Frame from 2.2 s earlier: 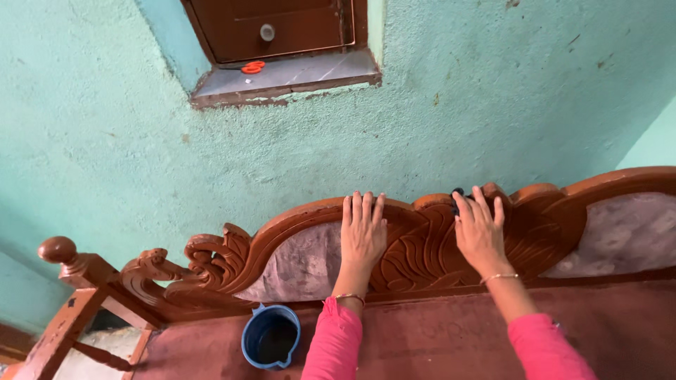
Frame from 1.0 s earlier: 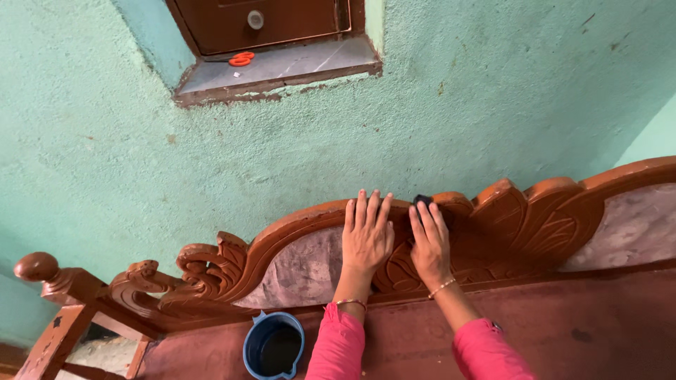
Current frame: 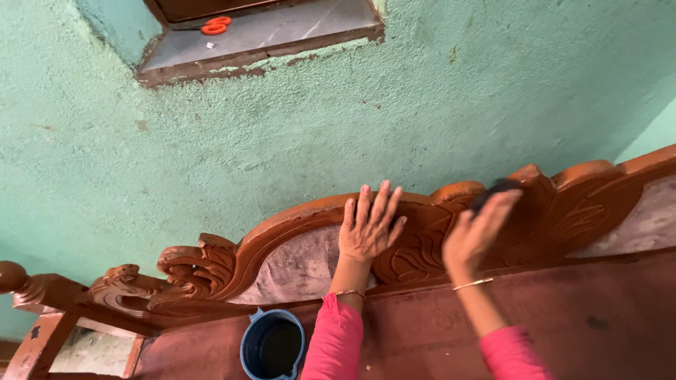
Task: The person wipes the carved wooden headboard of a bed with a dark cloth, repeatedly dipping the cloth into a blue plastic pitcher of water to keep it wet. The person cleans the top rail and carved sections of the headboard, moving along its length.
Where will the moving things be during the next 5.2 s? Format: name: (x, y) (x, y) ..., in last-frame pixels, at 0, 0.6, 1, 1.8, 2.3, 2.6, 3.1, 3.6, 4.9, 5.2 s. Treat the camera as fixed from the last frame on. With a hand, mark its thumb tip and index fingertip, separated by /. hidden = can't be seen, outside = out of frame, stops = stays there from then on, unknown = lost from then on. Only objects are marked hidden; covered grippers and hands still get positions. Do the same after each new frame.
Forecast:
dark cloth: (491, 194) (488, 196) (474, 208) (462, 208) (462, 211) (388, 251) (392, 245) (431, 216) (449, 202) (397, 272)
right hand: (466, 212)/(500, 196) (470, 210)/(503, 190) (462, 224)/(482, 201) (444, 221)/(468, 203) (451, 224)/(466, 202) (406, 257)/(393, 242) (405, 247)/(399, 233) (432, 227)/(432, 209) (450, 217)/(458, 194) (419, 262)/(401, 249)

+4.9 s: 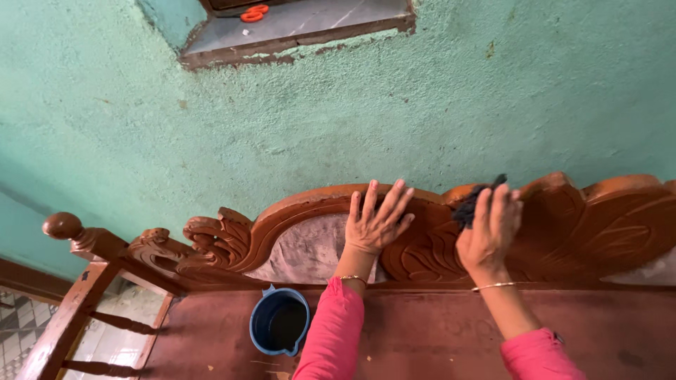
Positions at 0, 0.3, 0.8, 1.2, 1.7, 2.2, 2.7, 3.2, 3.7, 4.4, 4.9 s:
dark cloth: (471, 205) (410, 270) (440, 240) (468, 210) (419, 257) (435, 272) (422, 273) (425, 259) (418, 282) (429, 284) (417, 292)
right hand: (471, 221)/(481, 197) (434, 263)/(416, 247) (439, 244)/(429, 228) (470, 223)/(470, 203) (439, 251)/(423, 239) (430, 276)/(451, 268) (427, 271)/(432, 266) (431, 267)/(436, 260) (426, 262)/(421, 254) (434, 282)/(436, 277) (423, 291)/(435, 291)

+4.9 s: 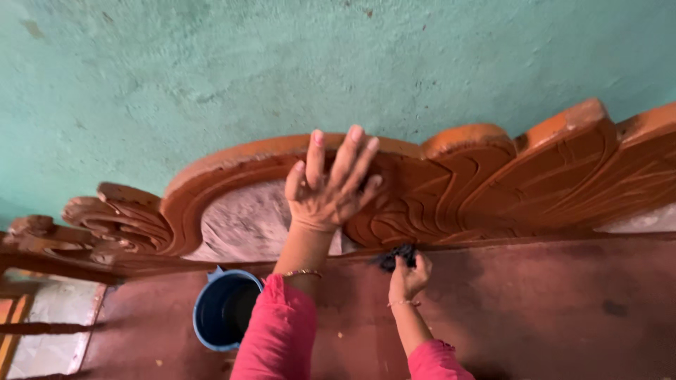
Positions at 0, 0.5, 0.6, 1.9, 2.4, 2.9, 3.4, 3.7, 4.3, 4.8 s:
dark cloth: (397, 256) (384, 257) (412, 254) (403, 240) (414, 244) (424, 250) (397, 224) (432, 243) (444, 240) (440, 210)
right hand: (404, 255)/(416, 253) (394, 253)/(407, 252) (418, 252)/(428, 250) (400, 242)/(416, 237) (413, 244)/(423, 235) (423, 246)/(434, 238) (414, 221)/(418, 208) (430, 236)/(442, 226) (457, 236)/(453, 213) (460, 211)/(442, 191)

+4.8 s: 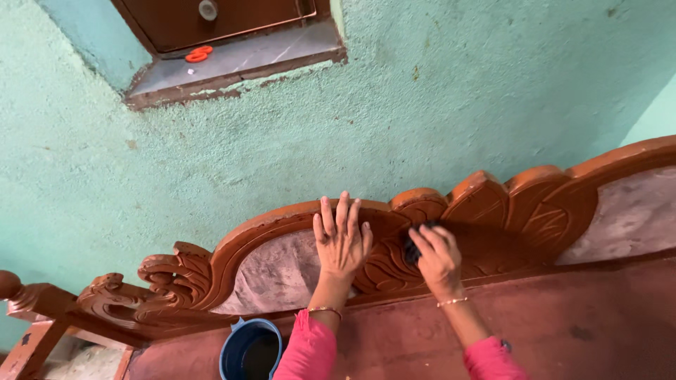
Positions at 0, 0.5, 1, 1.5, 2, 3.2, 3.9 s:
dark cloth: (416, 243) (431, 228) (428, 234) (433, 290) (427, 248) (458, 229) (481, 205)
left hand: (368, 222)/(360, 197) (411, 218)/(419, 189) (410, 218)/(416, 191) (414, 223)/(413, 196) stops
right hand: (431, 243)/(415, 229) (443, 226)/(437, 213) (443, 237)/(436, 219) (436, 285)/(441, 278) (443, 247)/(440, 234) (461, 229)/(486, 210) (475, 205)/(495, 186)

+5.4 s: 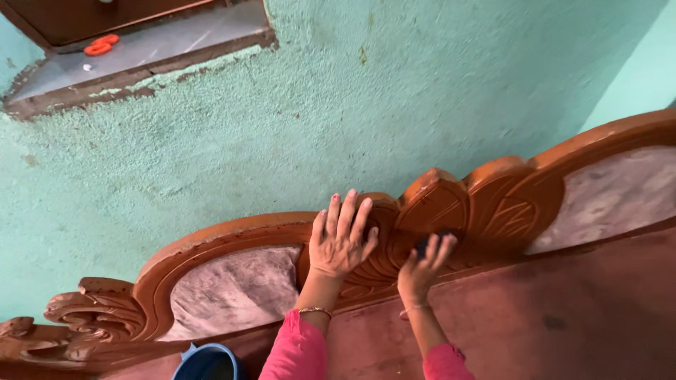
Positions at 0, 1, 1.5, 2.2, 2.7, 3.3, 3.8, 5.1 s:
dark cloth: (429, 244) (413, 266) (440, 264) (401, 284) (381, 291) (418, 282) (456, 208) (473, 170)
right hand: (415, 247)/(436, 234) (406, 268)/(430, 261) (433, 264)/(451, 260) (404, 281)/(411, 277) (390, 283)/(400, 281) (438, 271)/(439, 270) (444, 225)/(491, 199) (456, 183)/(462, 168)

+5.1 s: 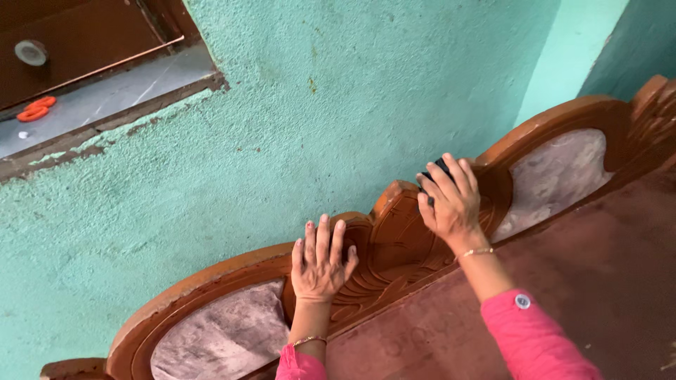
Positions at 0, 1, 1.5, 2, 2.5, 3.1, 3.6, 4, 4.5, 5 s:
dark cloth: (435, 173) (450, 182) (465, 201) (460, 241) (505, 195) (453, 257) (450, 256) (401, 282) (431, 251) (440, 260)
left hand: (350, 244)/(339, 219) (388, 223)/(384, 195) (409, 213)/(414, 178) (411, 210)/(415, 176) (411, 210)/(416, 177) (412, 207)/(416, 174) stops
right hand: (423, 187)/(425, 173) (440, 190)/(472, 166) (459, 203)/(484, 192) (481, 225)/(487, 229) (486, 203)/(510, 192) (463, 250)/(474, 249) (456, 251)/(471, 249) (402, 276)/(419, 277) (451, 242)/(457, 242) (461, 244)/(465, 250)

